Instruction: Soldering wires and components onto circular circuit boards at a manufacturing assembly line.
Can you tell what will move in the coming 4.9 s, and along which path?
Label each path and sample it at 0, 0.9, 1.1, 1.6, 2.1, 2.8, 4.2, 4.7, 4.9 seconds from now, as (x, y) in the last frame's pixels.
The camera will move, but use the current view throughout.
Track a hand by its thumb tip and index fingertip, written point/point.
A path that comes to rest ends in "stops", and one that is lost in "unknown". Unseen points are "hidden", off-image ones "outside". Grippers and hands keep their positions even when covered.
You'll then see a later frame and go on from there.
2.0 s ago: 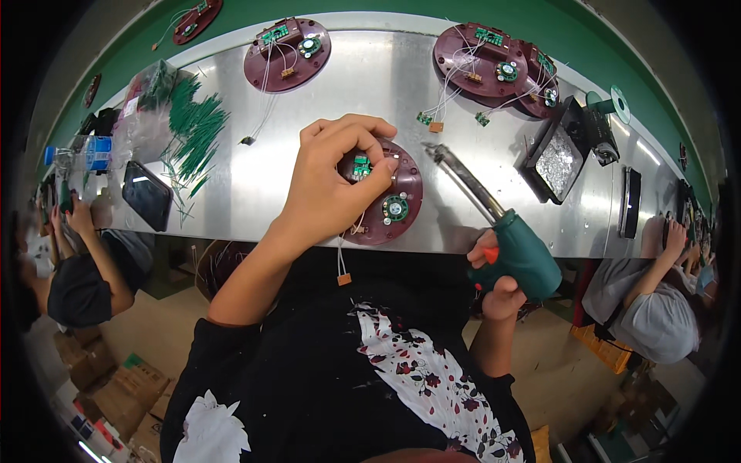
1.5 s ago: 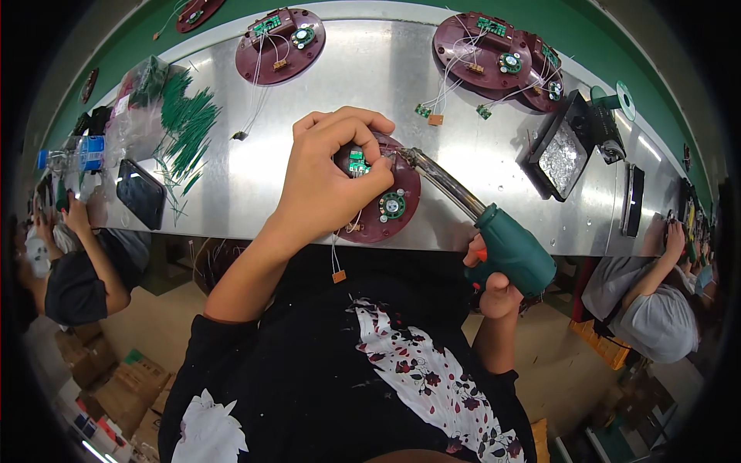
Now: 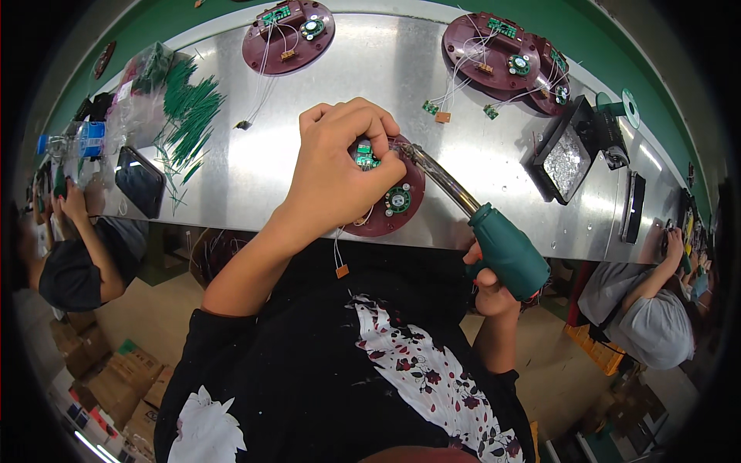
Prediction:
green soldering gun: (496, 235) (525, 231) (528, 231) (530, 233) (533, 238) (514, 215) (556, 241) (558, 232) (556, 234)
maroon disc with circuit boards: (380, 185) (378, 183) (378, 183) (376, 182) (371, 187) outside stops
maroon disc with circuit boards: (104, 59) (104, 59) (104, 59) (104, 59) (104, 59) (104, 59) (366, 152) (339, 162) (339, 162)
right hand: (473, 271)/(471, 247) (514, 277)/(492, 224) (518, 276)/(493, 225) (523, 279)/(493, 232) (529, 284)/(498, 236) (498, 237)/(489, 216) (547, 277)/(516, 218) (555, 269)/(520, 225) (554, 272)/(518, 225)

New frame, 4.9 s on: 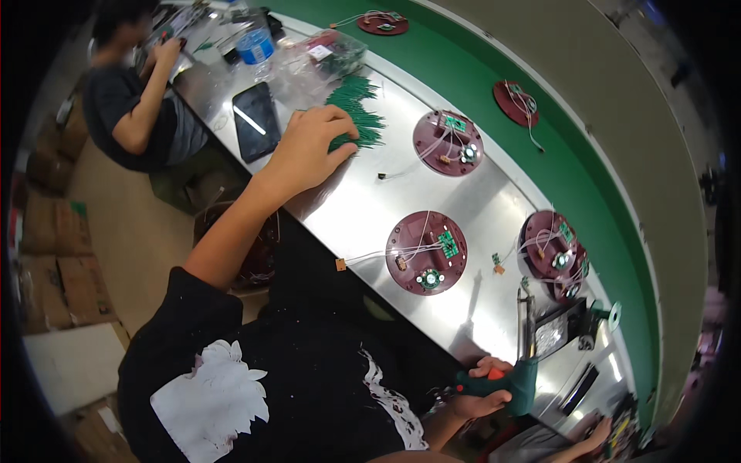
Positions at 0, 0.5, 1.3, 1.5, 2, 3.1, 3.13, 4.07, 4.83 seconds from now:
green soldering gun: (522, 376) (519, 378) (516, 368) (501, 364) (478, 354) (500, 360) (501, 360) (506, 369) (514, 379)
maroon disc with circuit boards: (426, 252) (426, 252) (434, 262) (434, 265) (434, 265) (435, 268) (436, 267) (428, 276) (438, 286)
left hand: (349, 148)/(348, 139) (358, 137)/(356, 134) (433, 253)/(433, 243) (434, 257)/(431, 248) (435, 258)/(432, 250) (443, 253)/(439, 245) (444, 253)/(440, 245) (399, 270)/(391, 259) (454, 280)/(459, 274)
right hand: (510, 400)/(497, 361) (505, 403)/(495, 363) (496, 393)/(493, 356) (481, 386)/(482, 348) (453, 372)/(462, 342) (480, 384)/(477, 346) (480, 384)/(476, 346) (488, 391)/(478, 350) (496, 400)/(489, 356)

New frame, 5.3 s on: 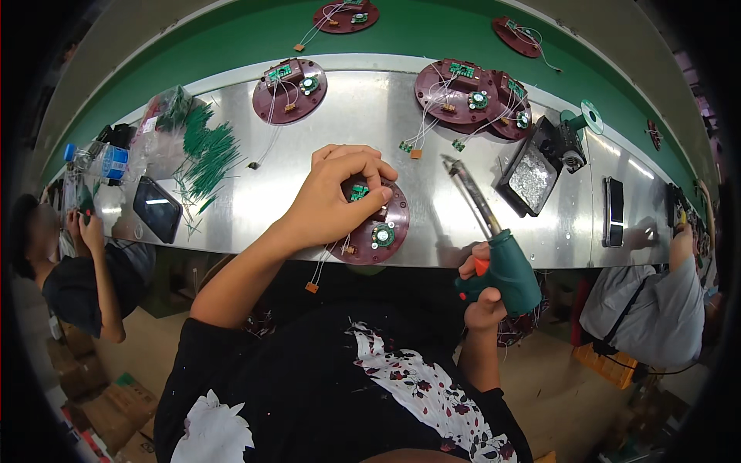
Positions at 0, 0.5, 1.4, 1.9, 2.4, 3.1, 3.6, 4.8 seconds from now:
green soldering gun: (508, 262) (481, 260) (501, 257) (508, 256) (513, 256) (538, 256) (546, 239) (539, 239)
maroon disc with circuit boards: (368, 221) (368, 220) (365, 222) (364, 220) (355, 131) (344, 13) stops
maroon disc with circuit boards: (346, 16) (346, 16) (346, 16) (346, 16) (346, 16) (408, 51) (349, 204) (349, 204)
left hand: (384, 200)/(372, 196) (376, 205)/(367, 200) (377, 203)/(368, 199) (368, 259)/(389, 174) (392, 41)/outside (417, 93)/(414, 24) (344, 215)/(327, 152) (255, 162)/(253, 156)
right hand: (493, 298)/(477, 249) (468, 293)/(460, 266) (493, 298)/(471, 254) (501, 299)/(475, 253) (505, 287)/(480, 247) (534, 289)/(498, 251) (552, 269)/(512, 238) (541, 268)/(507, 238)

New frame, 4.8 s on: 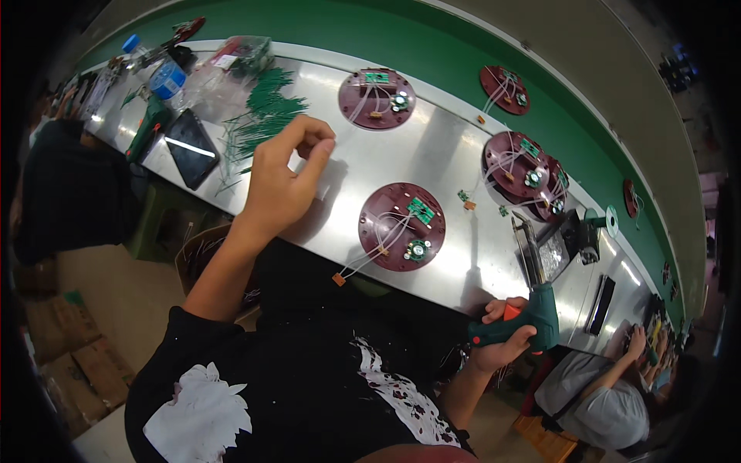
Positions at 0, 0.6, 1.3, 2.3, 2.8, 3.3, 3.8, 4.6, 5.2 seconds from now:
green soldering gun: (542, 308) (530, 307) (513, 317) (478, 304) (496, 300) (514, 307) (501, 311) (487, 308) (505, 309)
maroon disc with circuit boards: (402, 227) (411, 229) (411, 229) (413, 226) (418, 224) (421, 229) (423, 231) stops
left hand: (329, 149)/(330, 142) (413, 202)/(424, 196) (412, 208)/(414, 204) (412, 208)/(415, 203) (416, 207)/(418, 200) (436, 216)/(431, 211) (425, 224)/(420, 219) (422, 228)/(417, 220) (418, 225)/(415, 218)
right hand: (537, 332)/(514, 300) (520, 332)/(504, 297) (499, 339)/(487, 302) (450, 323)/(458, 300) (478, 325)/(471, 290) (499, 334)/(484, 294) (488, 338)/(478, 296) (465, 333)/(465, 302) (489, 336)/(478, 297)

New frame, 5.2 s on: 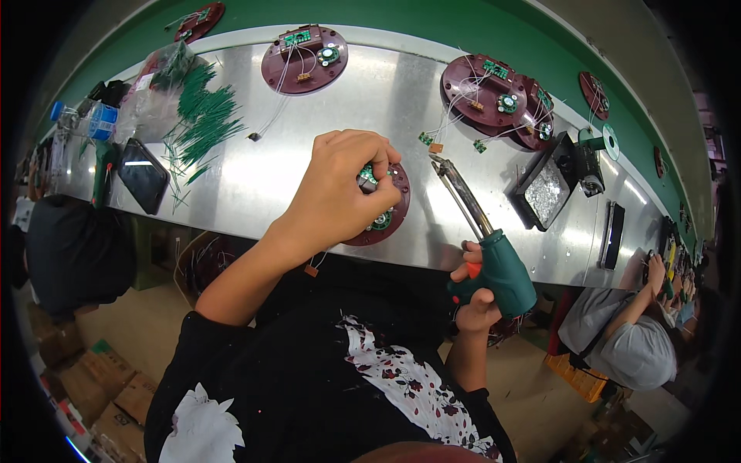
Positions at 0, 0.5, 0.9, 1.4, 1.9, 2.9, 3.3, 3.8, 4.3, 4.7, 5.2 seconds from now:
green soldering gun: (501, 262) (511, 267) (511, 260) (511, 256) (526, 252) (531, 248) (519, 220) (519, 252) (528, 231) (523, 224) (473, 252)
maroon disc with circuit boards: (369, 200) (368, 201) outside outside stops
maroon disc with circuit boards: (199, 23) (199, 23) (199, 23) (224, 16) (308, 235) (344, 206) stops
left hand: (380, 184)/(373, 179) (361, 221)/(368, 185) (385, 22)/outside (259, 25)/outside (338, 257)/(371, 191) (240, 54)/(227, 55) (237, 63)/(231, 59) (211, 51)/(206, 55) (240, 62)/(238, 56) (243, 61)/(240, 60) (263, 97)/(262, 97)
right hand: (485, 299)/(471, 250) (493, 302)/(475, 252) (498, 298)/(484, 248) (499, 292)/(480, 247) (521, 283)/(495, 243) (516, 284)/(501, 242) (511, 283)/(492, 250) (510, 279)/(492, 242) (519, 291)/(496, 252) (509, 283)/(489, 250) (454, 274)/(451, 251)

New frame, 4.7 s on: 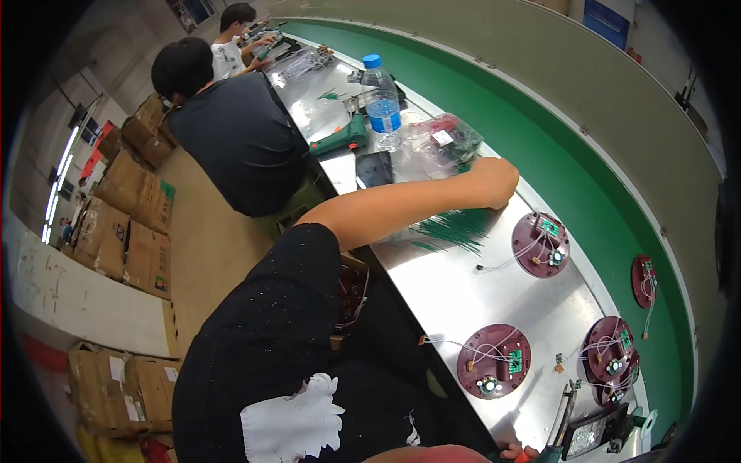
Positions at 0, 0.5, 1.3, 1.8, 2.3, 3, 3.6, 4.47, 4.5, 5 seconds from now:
green soldering gun: (556, 448) (514, 444) (531, 459) (515, 455) (511, 453) (523, 461) (525, 460) outside outside (522, 461)
thin green wire: hidden hidden (514, 355) (518, 364) (518, 365) (519, 366) (523, 365) (526, 376) (526, 376) hidden
left hand: (501, 195)/(498, 190) (512, 253)/(509, 251) (507, 356)/(511, 345) (510, 362)/(518, 354) (510, 362)/(519, 354) (515, 360)/(521, 355) (516, 366)/(520, 359) (519, 376)/(518, 370) (520, 376)/(517, 370) (515, 375)/(512, 368)
right hand: outside/(520, 451) (494, 448)/(502, 433) outside/(522, 442) outside/(507, 439) (489, 461)/(493, 440) outside/(507, 443) outside/(513, 441) outside/(525, 448) outside/(525, 449) outside/(510, 446)

